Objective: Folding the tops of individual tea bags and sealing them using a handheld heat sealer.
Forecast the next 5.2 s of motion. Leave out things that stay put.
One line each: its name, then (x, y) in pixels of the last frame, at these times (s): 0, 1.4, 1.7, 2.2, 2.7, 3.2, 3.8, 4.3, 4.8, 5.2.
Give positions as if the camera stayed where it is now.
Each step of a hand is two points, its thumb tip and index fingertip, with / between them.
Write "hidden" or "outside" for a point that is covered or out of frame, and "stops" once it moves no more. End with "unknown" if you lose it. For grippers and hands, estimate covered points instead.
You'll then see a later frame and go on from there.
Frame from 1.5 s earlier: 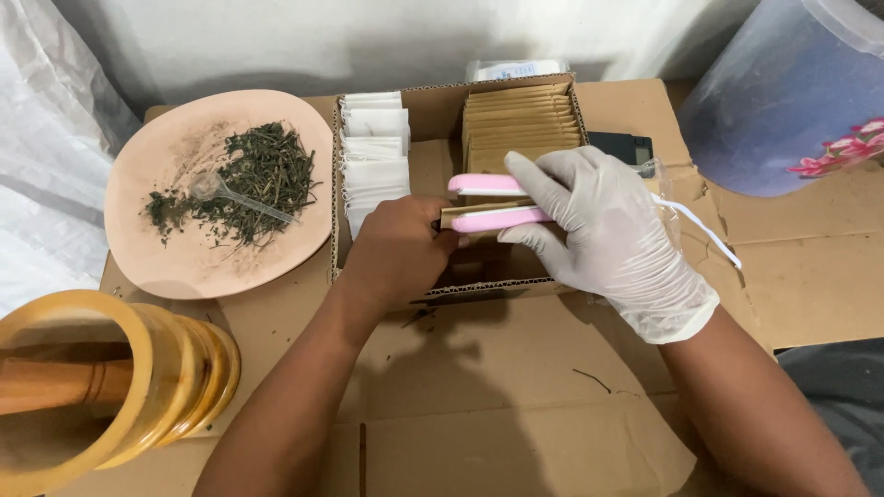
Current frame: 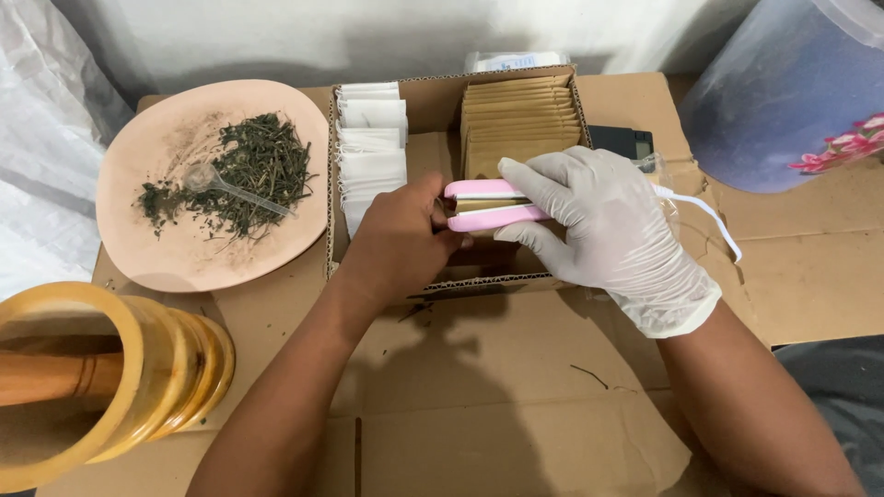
brown paper tea packet: (481, 208) (480, 227) (483, 229) stops
left hand: (467, 240)/(452, 221) (476, 221)/(466, 195) (478, 227)/(468, 200) (504, 277)/(481, 272) (501, 254)/(476, 261) (496, 256)/(476, 257) (497, 252)/(467, 262) (498, 253)/(479, 257) stops
right hand: (510, 216)/(503, 165) (502, 209)/(513, 174) (500, 213)/(523, 188) (499, 215)/(525, 189) (496, 217)/(518, 189) (496, 216)/(520, 193) (493, 222)/(522, 200) stops

